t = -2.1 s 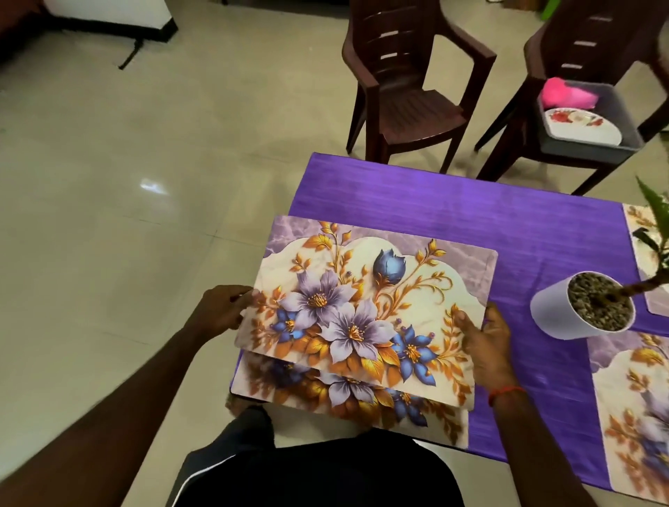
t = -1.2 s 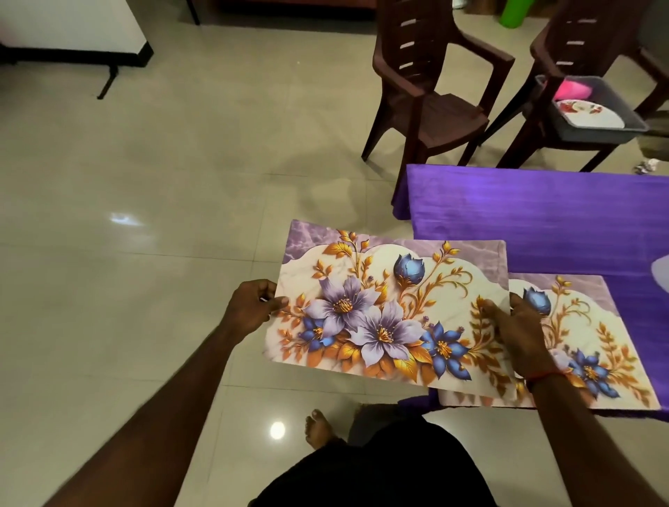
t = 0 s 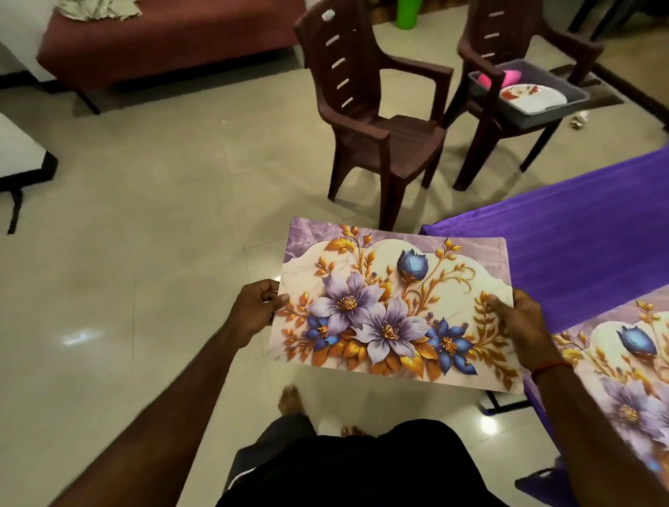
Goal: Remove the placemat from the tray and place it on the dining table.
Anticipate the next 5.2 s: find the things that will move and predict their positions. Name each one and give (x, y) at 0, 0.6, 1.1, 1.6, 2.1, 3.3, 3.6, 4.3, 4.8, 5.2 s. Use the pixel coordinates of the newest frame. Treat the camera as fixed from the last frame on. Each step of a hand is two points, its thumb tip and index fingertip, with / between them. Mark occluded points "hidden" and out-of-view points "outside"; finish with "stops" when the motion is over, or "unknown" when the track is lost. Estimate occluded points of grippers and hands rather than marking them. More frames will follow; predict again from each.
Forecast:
floral placemat: (397, 305) (373, 239) (405, 192) (451, 170) (483, 168) (543, 207) (551, 210) (585, 217) (591, 218) (593, 215)
left hand: (287, 298)/(286, 298) (291, 202)/(292, 202) (346, 146)/(346, 147) (406, 120)/(406, 118) (478, 117)/(479, 117) (585, 154)/(589, 155) (608, 161)/(614, 163) (586, 157)/(613, 189) (585, 168)/(603, 189) (584, 168)/(604, 187)
right hand: (488, 295)/(491, 292) (462, 266)/(472, 265) (478, 232)/(485, 234) (510, 221)/(515, 225) (503, 218)/(509, 228) (512, 255)/(517, 263) (505, 254)/(507, 261) (524, 247)/(520, 259) (510, 197)/(526, 228) (509, 192)/(523, 230)

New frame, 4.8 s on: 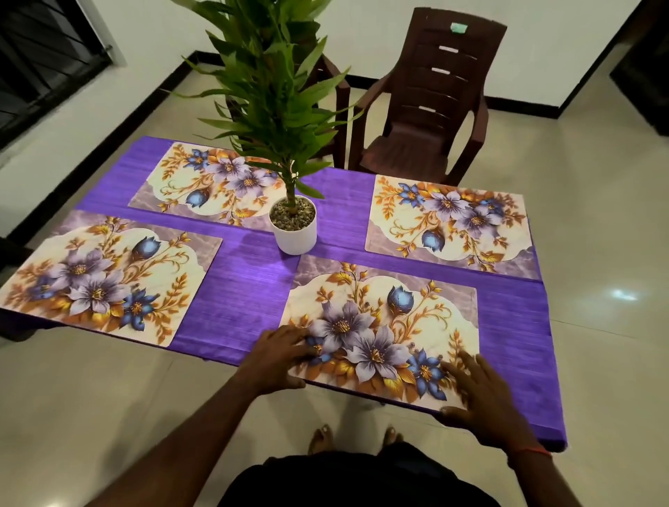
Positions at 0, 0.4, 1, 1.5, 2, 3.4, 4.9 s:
floral placemat: (383, 328) (380, 329) (381, 332) (382, 331) (384, 332) (394, 331) (409, 337)
left hand: (304, 392)/(317, 353) (307, 392)/(318, 352) (304, 397)/(313, 360) (301, 401)/(310, 364) (305, 398)/(312, 361) (309, 397)/(316, 358) (330, 374)/(312, 354)
right hand: (437, 413)/(445, 363) (441, 419)/(450, 364) (452, 420)/(456, 378) (453, 420)/(457, 377) (455, 418)/(460, 377) (455, 420)/(457, 378) (418, 352)/(409, 338)

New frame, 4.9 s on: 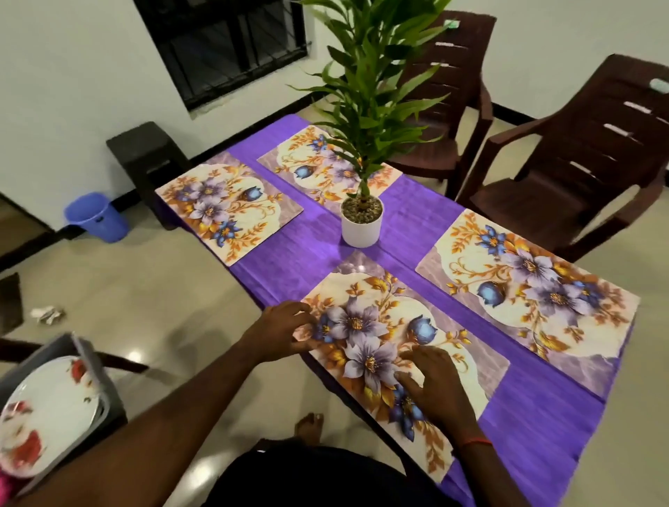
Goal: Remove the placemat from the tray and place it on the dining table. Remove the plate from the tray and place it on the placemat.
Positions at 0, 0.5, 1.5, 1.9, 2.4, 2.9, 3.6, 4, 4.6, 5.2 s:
floral placemat: (395, 353) (396, 352) (329, 290) stops
stack of white rose-patterned plates: (49, 415) (49, 415) (49, 415) (49, 415) (49, 415) (48, 413) (84, 416) (78, 412) (65, 360) (134, 291)
left hand: (317, 346)/(315, 324) (272, 358)/(267, 337) (87, 411)/(81, 396) (21, 404)/(24, 401) (18, 420)/(6, 419) (15, 434)/(0, 448) (33, 446)/(18, 474) (28, 454)/(21, 469) outside (39, 281)/(32, 302)
right hand: (400, 374)/(402, 361) (341, 349)/(342, 326) (141, 367)/(135, 346) (80, 350)/(70, 346) (52, 355)/(44, 351) (30, 374)/(31, 368) (54, 373)/(59, 363) (47, 375)/(41, 359) (37, 311)/(41, 293) (136, 238)/(151, 230)

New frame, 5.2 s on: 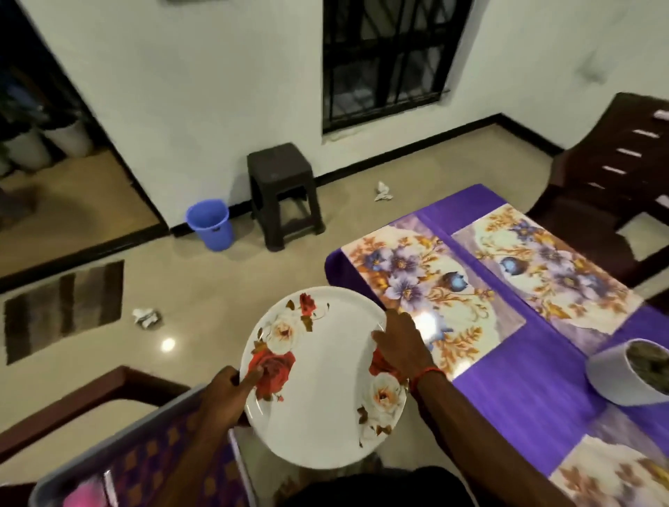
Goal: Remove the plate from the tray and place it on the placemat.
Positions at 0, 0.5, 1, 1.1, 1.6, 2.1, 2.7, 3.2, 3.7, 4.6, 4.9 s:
stack of white rose-patterned plates: (324, 376) (388, 344) (409, 319) (411, 315) (416, 303) (415, 294) (416, 290) (415, 290) (417, 293) (423, 287) (426, 282)
left hand: (263, 365)/(248, 388) (348, 311)/(332, 325) (380, 270)/(363, 285) (383, 267)/(368, 278) (390, 250)/(380, 259) (393, 240)/(384, 247) (390, 237)/(371, 242) (397, 237)/(382, 232) (396, 248)/(383, 234) (405, 234)/(390, 238) (400, 234)/(387, 233)
right hand: (374, 336)/(383, 324) (452, 323)/(463, 317) (466, 293)/(479, 296) (466, 288)/(481, 293) (463, 281)/(480, 292) (460, 274)/(476, 284) (473, 279)/(482, 283) (459, 306)/(457, 314) (464, 306)/(466, 314) (472, 295)/(477, 300) (479, 284)/(485, 290)

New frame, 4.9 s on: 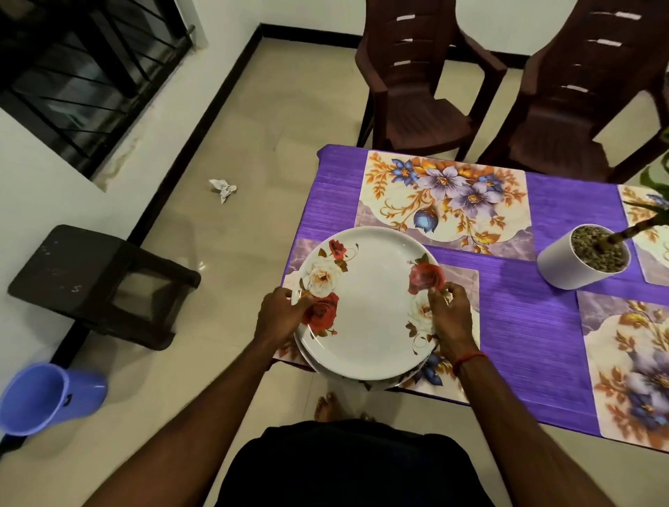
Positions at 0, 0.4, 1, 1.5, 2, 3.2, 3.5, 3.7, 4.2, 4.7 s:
stack of white rose-patterned plates: (369, 303) (359, 316) (260, 313) (175, 301) (162, 247) (193, 105) (224, 90) (249, 77) (300, 63) (336, 55)
left hand: (315, 295)/(297, 297) (294, 316)/(284, 322) (193, 325)/(186, 330) (98, 306)/(99, 308) (97, 245)/(87, 240) (156, 97)/(147, 93) (193, 74)/(187, 70) (223, 60)/(215, 53) (283, 44)/(280, 35) (338, 36)/(341, 29)
right hand: (433, 288)/(438, 285) (422, 285)/(426, 280) (324, 274)/(330, 276) (244, 268)/(252, 268) (224, 220)/(231, 211) (234, 94)/(248, 95) (263, 88)/(275, 91) (287, 82)/(298, 86) (331, 72)/(340, 80) (350, 73)/(353, 77)

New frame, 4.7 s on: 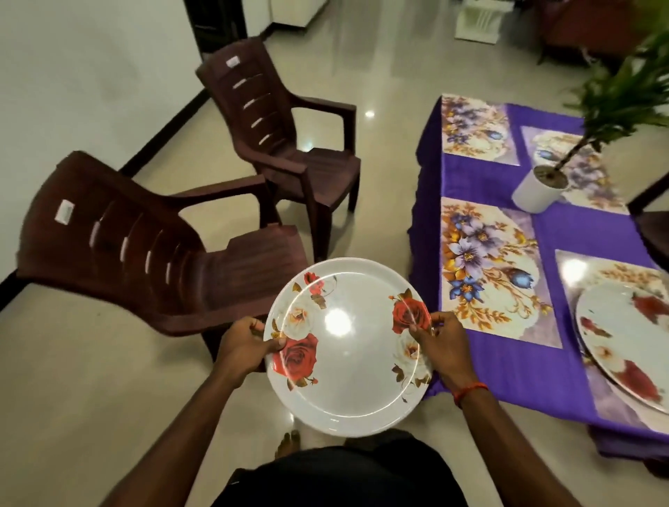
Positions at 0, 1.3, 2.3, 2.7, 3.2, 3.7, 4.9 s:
stack of white rose-patterned plates: (349, 346) (460, 277) (482, 245) (484, 244) (486, 247) (492, 249) (497, 243)
left hand: (287, 341)/(269, 335) (442, 231)/(425, 233) (491, 206)/(478, 204) (490, 210)/(483, 206) (483, 216)/(482, 208) (487, 216)/(486, 213) (496, 207)/(485, 206)
right hand: (411, 325)/(425, 321) (514, 315)/(523, 320) (499, 294)/(506, 293) (509, 287)/(513, 297) (517, 290)/(518, 299) (524, 291)/(523, 298) (534, 284)/(525, 293)

